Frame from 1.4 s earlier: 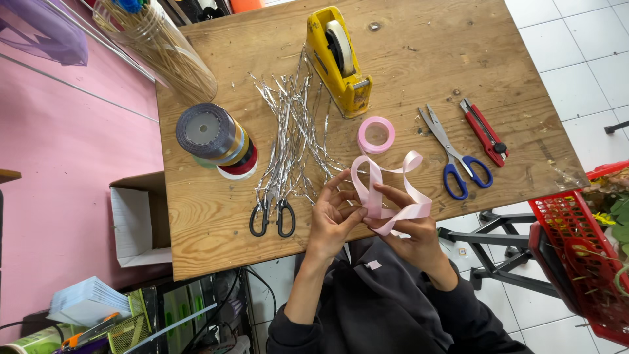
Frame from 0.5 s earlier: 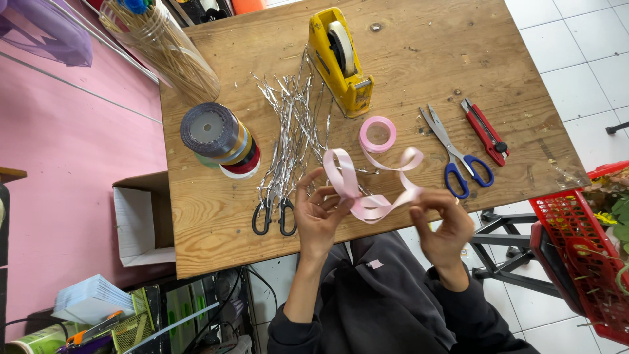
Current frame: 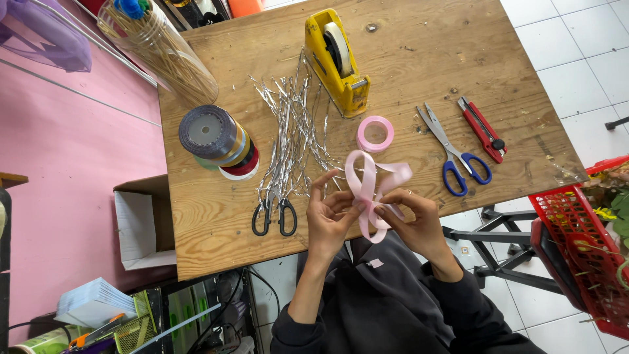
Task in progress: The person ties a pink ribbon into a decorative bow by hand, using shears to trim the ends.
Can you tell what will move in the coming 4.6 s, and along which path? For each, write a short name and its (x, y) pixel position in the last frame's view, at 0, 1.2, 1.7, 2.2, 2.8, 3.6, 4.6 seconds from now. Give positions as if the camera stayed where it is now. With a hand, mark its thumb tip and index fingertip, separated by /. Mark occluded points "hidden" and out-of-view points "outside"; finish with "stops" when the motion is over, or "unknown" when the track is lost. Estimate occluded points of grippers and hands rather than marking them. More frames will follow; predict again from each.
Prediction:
pink ribbon bow: (369, 199) (372, 200) (359, 192) (365, 231) (378, 201) (377, 200) (378, 235)
left hand: (366, 206)/(334, 170) (374, 208)/(339, 168) (360, 195)/(313, 165) (362, 238)/(324, 181) (379, 215)/(333, 171) (378, 211)/(328, 169) (376, 245)/(344, 181)
right hand: (376, 209)/(378, 205) (379, 205)/(380, 201) (363, 223)/(361, 214) (402, 183)/(393, 175) (382, 208)/(390, 176) (377, 209)/(392, 171) (409, 163)/(410, 158)

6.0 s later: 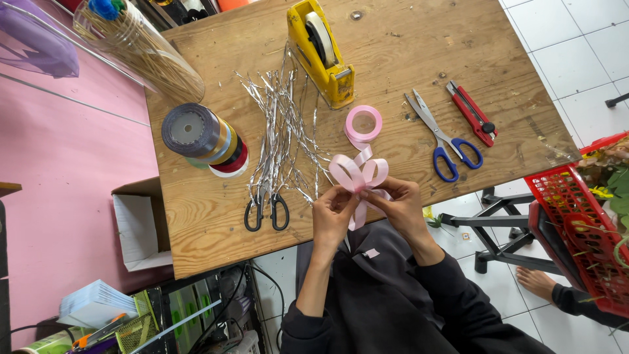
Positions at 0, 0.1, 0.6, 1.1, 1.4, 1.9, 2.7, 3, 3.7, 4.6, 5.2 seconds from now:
pink ribbon bow: (360, 187) (360, 187) (349, 183) (268, 208) (219, 257) (263, 218) (242, 229) (321, 205) (356, 209) (368, 199) (369, 200)
pink ribbon roll: (364, 123) (364, 123) (364, 123) (364, 123) (377, 134) stops
left hand: (365, 196)/(359, 190) (365, 195)/(360, 193) (346, 188)/(345, 185) (270, 212)/(264, 203) (235, 266)/(226, 255) (266, 222)/(261, 214) (245, 230)/(240, 221) (315, 209)/(314, 202) (349, 209)/(346, 208) (365, 209)/(359, 204) (368, 207)/(359, 205)
right hand: (357, 195)/(362, 186) (358, 194)/(363, 185) (352, 213)/(351, 187) (380, 179)/(370, 174) (407, 144)/(400, 136) (374, 200)/(372, 164) (375, 185)/(376, 174) (402, 177)/(377, 166) (401, 186)/(389, 187) (369, 208)/(372, 204) (372, 205)/(376, 183)

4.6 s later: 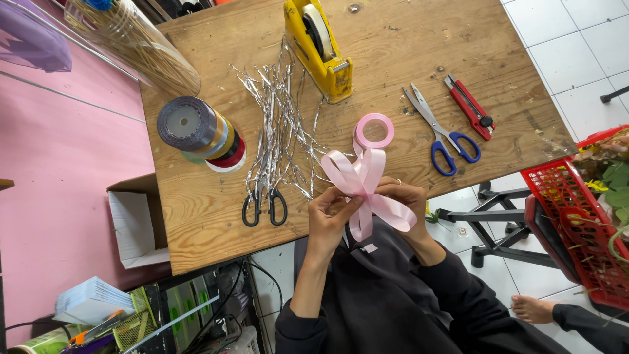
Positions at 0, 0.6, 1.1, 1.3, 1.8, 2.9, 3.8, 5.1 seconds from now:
pink ribbon bow: (366, 194) (367, 195) (362, 191) (364, 191) (359, 185) (358, 193) (360, 196) (331, 205)
left hand: (363, 204)/(356, 199) (365, 201)/(356, 200) (359, 196)/(350, 193) (364, 199)/(355, 195) (358, 192)/(351, 193) (362, 201)/(357, 200) (368, 204)/(362, 194) (332, 209)/(332, 207)
right hand: (367, 203)/(369, 199) (370, 200)/(374, 178) (382, 193)/(381, 165) (364, 198)/(376, 168) (366, 191)/(368, 190) (361, 198)/(364, 200) (363, 203)/(366, 200) (327, 156)/(328, 142)

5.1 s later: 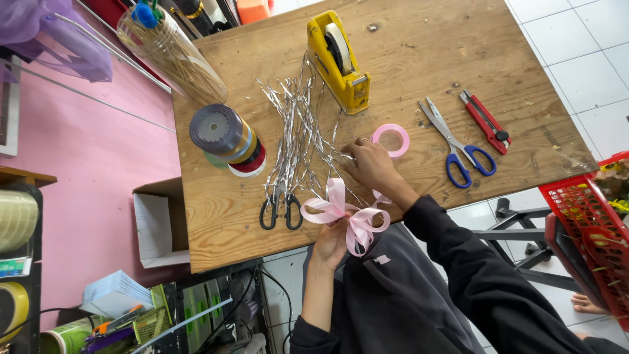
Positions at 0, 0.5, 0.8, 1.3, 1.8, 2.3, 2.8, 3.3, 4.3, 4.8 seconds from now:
pink ribbon bow: (346, 213) (345, 208) (346, 205) (348, 201) (349, 204) (355, 205) (362, 199) (376, 202) (368, 205) (369, 197)
silver twist tie: (344, 155) (338, 144) (335, 124) (352, 101) (390, 132) (350, 133) (391, 112) (347, 230) (359, 249) (346, 248)
left hand: (347, 217)/(347, 215) (347, 213)/(348, 209) (347, 209)/(348, 206) (348, 206)/(348, 203) (350, 207)/(351, 205) (355, 207)/(356, 205) (361, 202)/(361, 200) (380, 206)/(379, 201) (384, 205)/(379, 201) (375, 206)/(371, 203)
right hand: (343, 165)/(344, 153) (348, 151)/(349, 148) (350, 136)/(349, 129) (372, 124)/(372, 115) (421, 136)/(423, 134) (390, 152)/(390, 151) (436, 132)/(437, 126) (387, 205)/(390, 199) (378, 209)/(380, 208) (377, 210)/(379, 205)

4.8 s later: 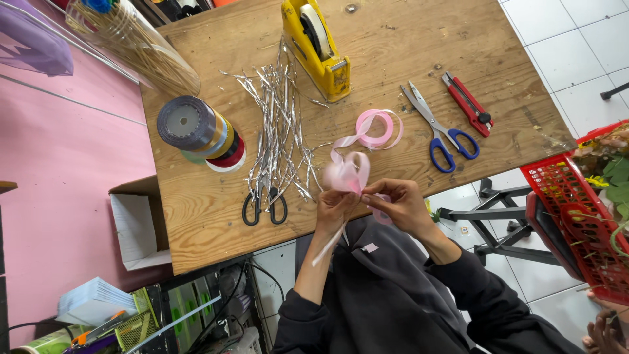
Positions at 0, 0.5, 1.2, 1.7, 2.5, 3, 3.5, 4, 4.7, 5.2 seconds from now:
pink ribbon bow: (354, 187) (356, 182) (366, 180) (374, 178) (380, 183) (372, 199) (364, 210) (360, 208) (359, 205) (355, 204)
silver twist tie: (332, 239) (350, 235) (358, 183) (359, 180) (369, 179) (348, 223) (362, 223) (376, 193) (380, 193) (355, 194)
left hand: (360, 195)/(356, 192) (363, 185)/(359, 178) (348, 185)/(337, 188) (332, 187)/(321, 185) (319, 179)/(317, 168) (366, 198)/(374, 202) (358, 196)/(358, 199) (353, 186)/(358, 185) (352, 176)/(350, 183) (357, 180)/(349, 183)
right hand: (362, 200)/(364, 194) (363, 193)/(363, 189) (373, 182)/(368, 186) (380, 178)/(378, 185) (385, 173)/(382, 178) (374, 196)/(365, 201) (360, 200)/(360, 207) (353, 192)/(353, 188) (360, 181)/(359, 180) (355, 188)/(354, 183)

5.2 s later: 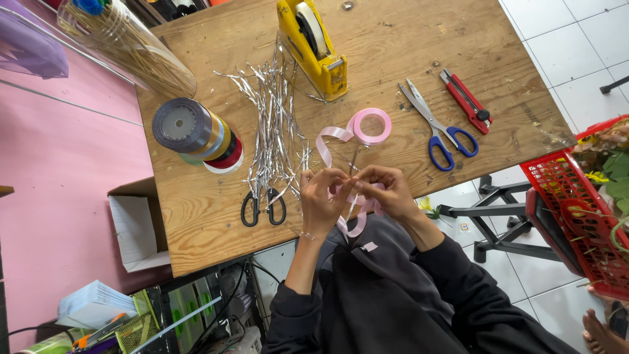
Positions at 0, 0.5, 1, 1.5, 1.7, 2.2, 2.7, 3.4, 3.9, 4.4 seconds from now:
pink ribbon bow: (354, 202) (349, 197) (363, 160) (344, 166) (353, 166) (347, 168) (348, 166) (351, 164) (325, 168) (336, 181)
black-handled shears: (263, 194) (263, 194) (263, 194) (263, 194) (263, 194) (264, 186) (256, 187) (267, 236) (424, 202) (409, 161)
silver twist tie: (353, 192) (321, 184) (353, 167) (353, 142) (364, 142) (357, 134) (359, 136) (362, 133) (333, 156) (354, 159)
left hand: (355, 178)/(347, 180) (345, 174)/(342, 179) (342, 183)/(343, 183) (350, 167)/(354, 169) (353, 167)/(355, 170) (347, 170)/(349, 172) (348, 168)/(350, 170) (350, 166)/(352, 168) (326, 169)/(332, 168) (336, 182)/(339, 183)
right hand: (353, 186)/(353, 181) (353, 183)/(353, 179) (367, 176)/(361, 175) (357, 195)/(354, 178) (298, 234)/(290, 227) (253, 212)/(258, 196) (249, 202)/(259, 183) (265, 263)/(274, 233) (403, 250)/(402, 217) (370, 190)/(390, 177)

